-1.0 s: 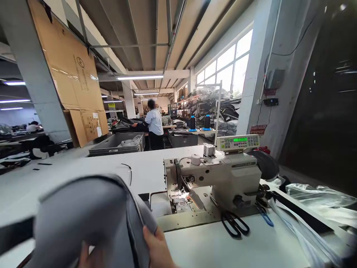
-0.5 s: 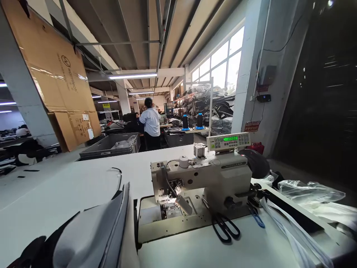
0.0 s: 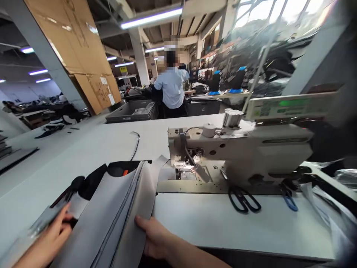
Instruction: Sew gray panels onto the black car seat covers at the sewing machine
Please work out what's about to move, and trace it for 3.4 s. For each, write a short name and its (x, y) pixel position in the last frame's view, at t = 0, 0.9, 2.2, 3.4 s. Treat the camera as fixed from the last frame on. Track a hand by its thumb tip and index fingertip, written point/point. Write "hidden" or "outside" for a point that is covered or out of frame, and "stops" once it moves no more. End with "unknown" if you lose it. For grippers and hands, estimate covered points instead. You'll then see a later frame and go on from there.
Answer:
black and gray car seat cover: (103, 216) (101, 216) (125, 214) (136, 209)
left hand: (69, 212)/(74, 191) (134, 189)/(133, 184) (163, 199)/(165, 187) (178, 190)/(178, 179)
right hand: (132, 215)/(126, 221) (132, 246)/(128, 238) (162, 240)/(157, 231) (175, 231)/(172, 231)

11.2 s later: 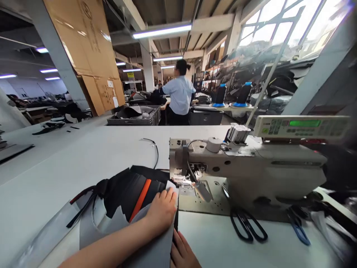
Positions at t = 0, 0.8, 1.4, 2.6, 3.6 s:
black and gray car seat cover: (120, 216) (135, 222) (135, 216) stops
left hand: (173, 206)/(176, 193) (175, 204)/(177, 199) (173, 200)/(177, 195) (175, 195)/(177, 192) (173, 196)/(177, 190)

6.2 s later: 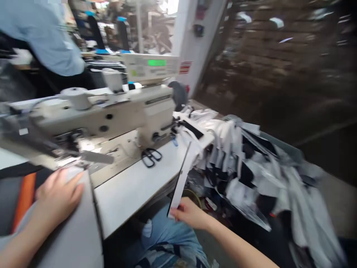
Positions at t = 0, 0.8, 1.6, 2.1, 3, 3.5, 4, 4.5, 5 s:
black and gray car seat cover: (47, 220) outside outside outside outside (4, 263) (7, 263) stops
white strip with black edge: (180, 182) (124, 205) (105, 224) (100, 227) (104, 228) (103, 228) stops
left hand: (80, 182)/(82, 176) (96, 218)/(104, 202) outside (69, 189)/(76, 176) (78, 186)/(81, 175) (80, 187)/(82, 177) (83, 187)/(82, 177) (81, 187)/(81, 179) (81, 188)/(85, 178)
right hand: (171, 213)/(174, 215) (109, 191)/(98, 192) (96, 230)/(89, 196) (90, 218)/(86, 191) (93, 215)/(89, 192) (94, 222)/(88, 199) (97, 235)/(91, 210) stops

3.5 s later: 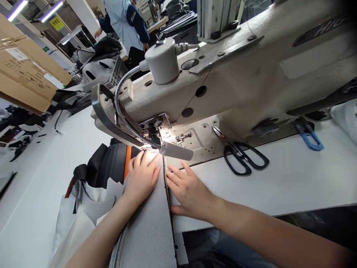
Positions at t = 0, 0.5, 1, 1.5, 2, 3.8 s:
black and gray car seat cover: (120, 208) (121, 210) (121, 207) (121, 207) (122, 205) (101, 217)
left hand: (157, 166)/(158, 156) (159, 167)/(158, 156) (157, 166)/(157, 158) (158, 168)/(160, 158) (159, 168)/(159, 157) (157, 182)/(156, 165)
right hand: (168, 207)/(163, 180) (171, 223)/(165, 193) (170, 222)/(163, 191) (170, 222)/(165, 192) (170, 220)/(165, 192) (144, 259)/(149, 258)

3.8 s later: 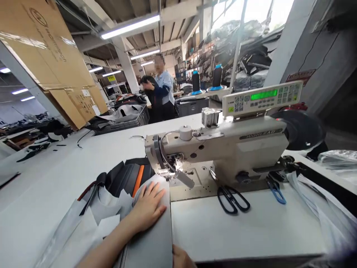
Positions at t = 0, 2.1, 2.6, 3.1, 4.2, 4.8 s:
black and gray car seat cover: (117, 220) (136, 199) (134, 197) (131, 195) (134, 213) (135, 210)
right hand: outside (170, 210)/(164, 205) unknown

